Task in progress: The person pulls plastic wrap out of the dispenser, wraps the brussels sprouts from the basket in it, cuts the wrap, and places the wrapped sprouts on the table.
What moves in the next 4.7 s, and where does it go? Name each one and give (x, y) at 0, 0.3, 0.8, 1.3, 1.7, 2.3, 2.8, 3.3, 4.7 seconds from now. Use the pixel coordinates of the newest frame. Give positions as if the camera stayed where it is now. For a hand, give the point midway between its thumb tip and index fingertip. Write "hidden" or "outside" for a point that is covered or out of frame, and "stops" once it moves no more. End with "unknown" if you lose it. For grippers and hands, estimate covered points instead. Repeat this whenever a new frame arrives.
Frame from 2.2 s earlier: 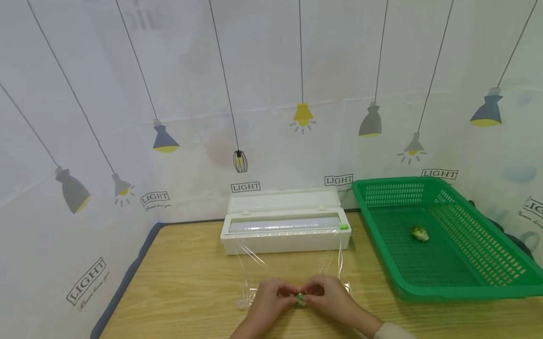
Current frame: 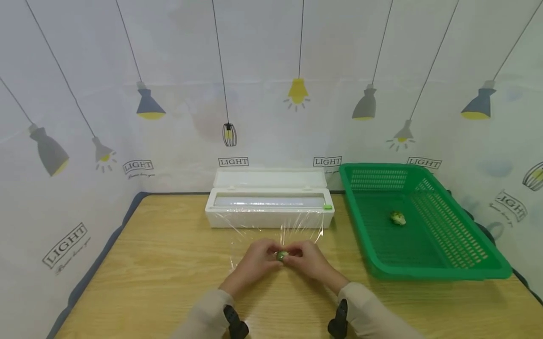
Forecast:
brussels sprout: (282, 256) (282, 251) (283, 251) (283, 247) (282, 245) (281, 242) (280, 240) (281, 237) (280, 230)
sheet of clear plastic wrap: (276, 236) (276, 234) (276, 233) (276, 231) (275, 230) (275, 228) stops
left hand: (283, 252) (284, 249) (283, 248) (283, 244) (281, 242) (282, 239) (280, 237) (280, 234) (279, 227)
right hand: (283, 251) (282, 247) (283, 247) (284, 244) (282, 241) (282, 239) (281, 236) (285, 232) (282, 226)

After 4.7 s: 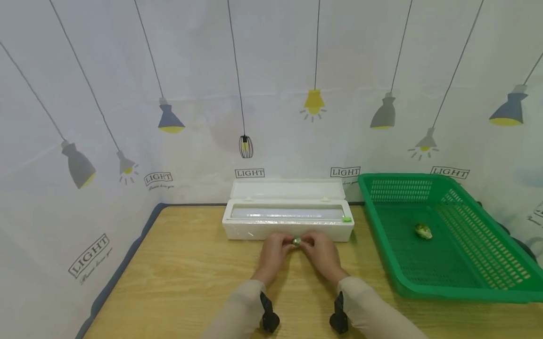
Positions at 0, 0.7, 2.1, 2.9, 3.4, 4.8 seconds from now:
sheet of clear plastic wrap: (293, 236) (295, 236) (313, 253) stops
left hand: (296, 239) (295, 239) (335, 216) (343, 215) (342, 216) (338, 218)
right hand: (299, 238) (304, 237) (343, 221) stops

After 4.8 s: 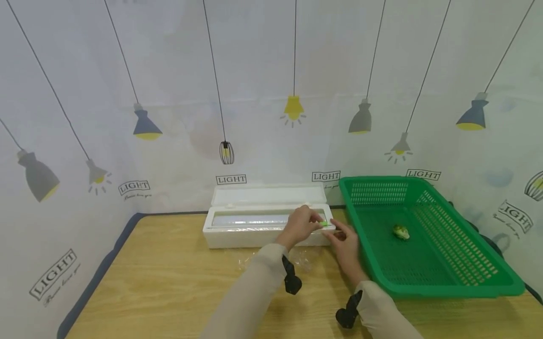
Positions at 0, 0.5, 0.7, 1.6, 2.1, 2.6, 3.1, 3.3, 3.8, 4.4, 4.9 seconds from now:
sheet of clear plastic wrap: (293, 257) (293, 257) (293, 257) (293, 257) (293, 257) (293, 257) (293, 257) (293, 257) (293, 257) (267, 264) (268, 265)
green slide cutter of the wrap dispenser: (323, 224) (318, 224) (309, 225) (289, 226) (268, 226) (236, 227) (216, 228) (214, 226) (210, 227) stops
left hand: (320, 221) (315, 222) (307, 223) (287, 223) (267, 223) (238, 224) (218, 224) (216, 224) (211, 222) (225, 227) (224, 231)

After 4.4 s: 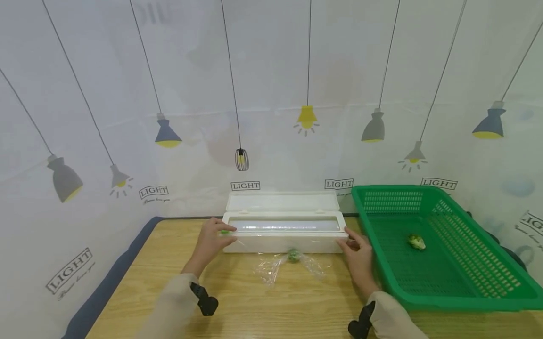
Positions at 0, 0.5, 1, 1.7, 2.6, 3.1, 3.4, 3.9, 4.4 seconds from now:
sheet of clear plastic wrap: (289, 258) (291, 258) (290, 266) (289, 269) (288, 270) (287, 269) (287, 271) (292, 266) (293, 260)
left hand: (239, 231) (238, 235) (238, 247) (240, 264) (241, 267) (234, 266) (241, 261) (284, 264) (287, 259)
right hand: (339, 231) (339, 239) (337, 247) (334, 262) (333, 263) (333, 262) (328, 257) (304, 251) (299, 250)

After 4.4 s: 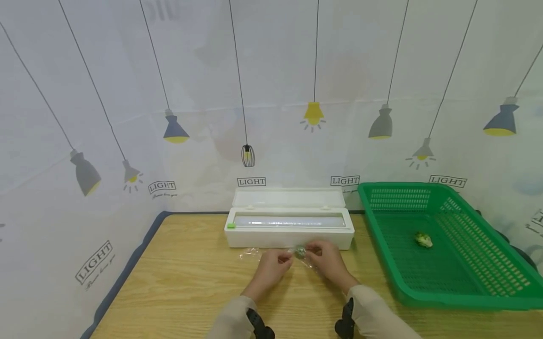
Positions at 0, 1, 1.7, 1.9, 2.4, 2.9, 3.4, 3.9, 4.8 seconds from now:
brussels sprout: (300, 252) (303, 258) (304, 276) (305, 279) (305, 281) (305, 283) (305, 284) (302, 279) (302, 276)
sheet of clear plastic wrap: (299, 255) (304, 271) (298, 288) (298, 291) (298, 293) (298, 293) (297, 294) (294, 293) (298, 281)
left hand: (292, 255) (300, 255) (301, 269) (301, 273) stops
right hand: (305, 246) (306, 260) (306, 278) (307, 282) (307, 283) (307, 282) (307, 285) (295, 297) (298, 297)

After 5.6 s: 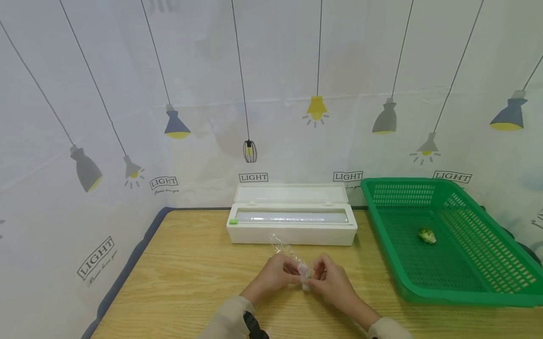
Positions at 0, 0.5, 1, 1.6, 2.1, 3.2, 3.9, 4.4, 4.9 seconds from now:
left hand: (302, 271) (302, 272) (305, 273) (307, 274) (300, 260) (302, 261) (298, 259) (302, 261) (305, 266)

